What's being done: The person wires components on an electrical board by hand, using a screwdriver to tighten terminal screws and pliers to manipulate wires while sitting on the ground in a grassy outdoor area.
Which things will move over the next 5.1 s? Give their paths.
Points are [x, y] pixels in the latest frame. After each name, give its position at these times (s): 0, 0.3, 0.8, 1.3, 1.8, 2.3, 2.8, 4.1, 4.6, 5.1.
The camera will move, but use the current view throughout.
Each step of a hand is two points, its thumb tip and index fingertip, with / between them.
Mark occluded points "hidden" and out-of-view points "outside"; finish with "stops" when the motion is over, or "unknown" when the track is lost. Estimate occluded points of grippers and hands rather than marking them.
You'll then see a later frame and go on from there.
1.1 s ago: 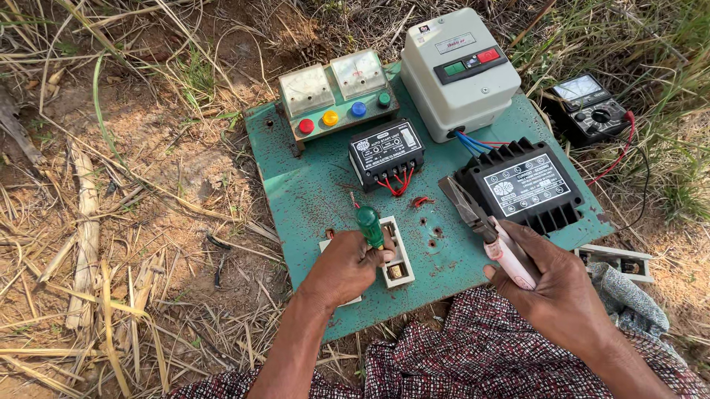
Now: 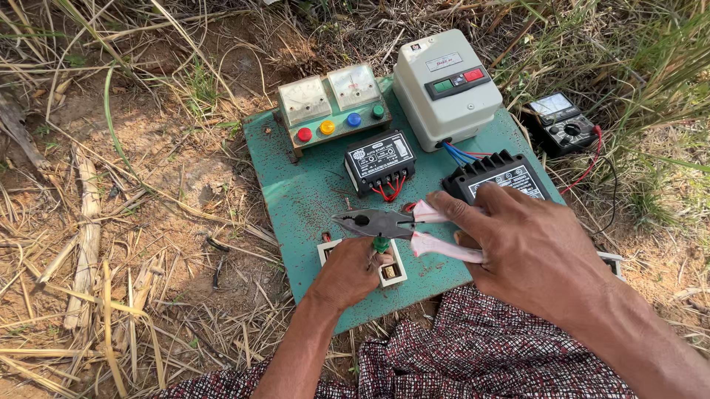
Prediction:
pliers with pale pink handles: [413, 228] [419, 233] [456, 225] [434, 224] [422, 241] [429, 327] [418, 324] stops
green-handled screwdriver: [379, 246] [381, 251] [378, 238] [378, 239] [378, 251] [375, 235] hidden hidden [421, 231] [390, 229]
left hand: [385, 258]/[383, 252] [379, 260]/[385, 254] [378, 259]/[383, 259] [376, 261]/[382, 257] [375, 262]/[379, 253] [382, 253]/[381, 258] [366, 265]/[377, 256] [379, 276]/[387, 256] [388, 292]/[365, 217] [391, 298]/[366, 223]
right hand: [472, 262]/[438, 197] [477, 263]/[444, 203] [479, 270]/[465, 197] [464, 273]/[448, 194] [475, 282]/[448, 206] [463, 334]/[442, 301] [321, 233]/[351, 260] [359, 225]/[374, 254] [451, 185]/[441, 224] [398, 179]/[395, 218]

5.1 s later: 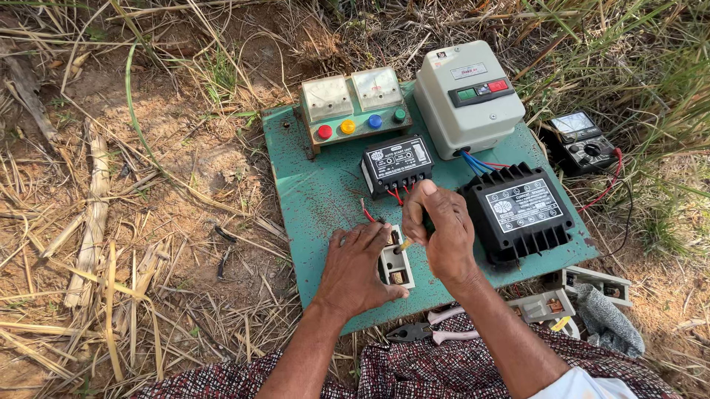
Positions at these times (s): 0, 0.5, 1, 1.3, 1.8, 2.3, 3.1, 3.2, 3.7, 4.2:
green-handled screwdriver: [417, 235] [418, 242] [403, 225] [395, 216] [402, 235] [402, 222] [405, 227] [405, 234] [407, 229] [511, 299]
left hand: [405, 303]/[385, 226] [404, 302]/[385, 227] [392, 281]/[405, 233] [396, 248]/[397, 241] [397, 256]/[401, 246] [398, 246]/[402, 234] [402, 250]/[394, 249] [398, 255]/[398, 248] [391, 253]/[399, 242] [403, 327]/[412, 267]
right hand: [430, 185]/[422, 224] [433, 206]/[413, 236] [414, 220]/[403, 237] [392, 232]/[388, 215] [399, 246]/[397, 217] [405, 235]/[382, 201] [409, 240]/[390, 200] [406, 244]/[393, 212] [403, 241]/[397, 212] [492, 281]/[492, 249]

